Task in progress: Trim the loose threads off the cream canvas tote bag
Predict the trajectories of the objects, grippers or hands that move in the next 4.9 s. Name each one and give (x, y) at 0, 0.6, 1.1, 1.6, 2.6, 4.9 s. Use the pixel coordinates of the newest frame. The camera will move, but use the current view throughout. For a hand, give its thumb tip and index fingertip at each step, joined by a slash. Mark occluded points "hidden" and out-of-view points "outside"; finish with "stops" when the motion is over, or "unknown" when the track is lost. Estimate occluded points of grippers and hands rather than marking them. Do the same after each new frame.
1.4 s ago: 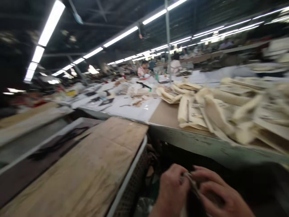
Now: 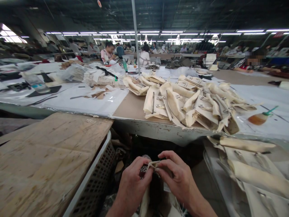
cream canvas tote bag: (157, 196) (158, 192) (158, 191) (159, 191) (175, 200) (162, 190)
left hand: (151, 167)/(154, 169) (153, 167)/(155, 163) (154, 166)/(157, 170) (157, 167)/(155, 172) (151, 163)/(146, 176) (154, 176)/(157, 184)
right hand: (159, 168)/(158, 169) (162, 165)/(159, 168) (164, 163)/(161, 167) (161, 165)/(167, 165) (219, 192)/(190, 180) (175, 191)/(170, 178)

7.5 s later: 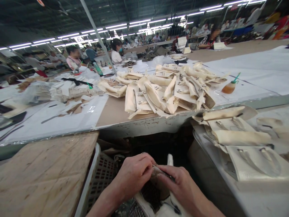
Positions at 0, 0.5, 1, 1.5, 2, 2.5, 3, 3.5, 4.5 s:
cream canvas tote bag: (159, 194) (155, 195) (154, 193) (155, 190) (157, 192) (157, 195) (152, 193) (155, 195) (152, 206)
left hand: (149, 168)/(150, 175) (146, 173)/(145, 174) (140, 174)/(141, 176) (142, 165)/(141, 173) (144, 165)/(140, 170) (145, 168)/(144, 168) (140, 172)/(142, 174) (141, 167)/(144, 170) (135, 182)/(137, 161)
right hand: (158, 176)/(153, 179) (156, 170)/(154, 179) (158, 169)/(154, 176) (159, 169)/(156, 177) (160, 171)/(155, 177) (150, 169)/(152, 177) (149, 166)/(146, 175) (149, 166)/(146, 170) (153, 178)/(148, 180)

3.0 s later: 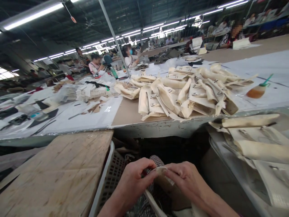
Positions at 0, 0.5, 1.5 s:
cream canvas tote bag: (168, 198) (170, 200) (168, 211)
left hand: (156, 173)/(157, 176) (155, 169)/(158, 172) (151, 183)/(152, 162)
right hand: (164, 169)/(160, 178) (164, 169)/(160, 172) (168, 182)/(162, 183)

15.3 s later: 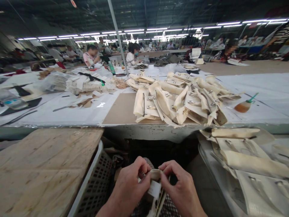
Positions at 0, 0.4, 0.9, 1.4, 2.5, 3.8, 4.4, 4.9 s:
cream canvas tote bag: (152, 196) (152, 197) (152, 205) (150, 204) (152, 200) (151, 204) (146, 211) outside
left hand: (150, 173)/(144, 180) (154, 175)/(156, 179) (154, 176)/(157, 182) (140, 188)/(142, 191) (145, 180)/(141, 195) (142, 180)/(141, 195) (138, 207)/(135, 210) outside
right hand: (163, 172)/(166, 181) (164, 174)/(169, 173) (158, 180)/(156, 160) (157, 175)/(154, 171) (157, 175)/(150, 174) (151, 179)/(148, 181) (151, 176)/(149, 181) (150, 177)/(148, 181)

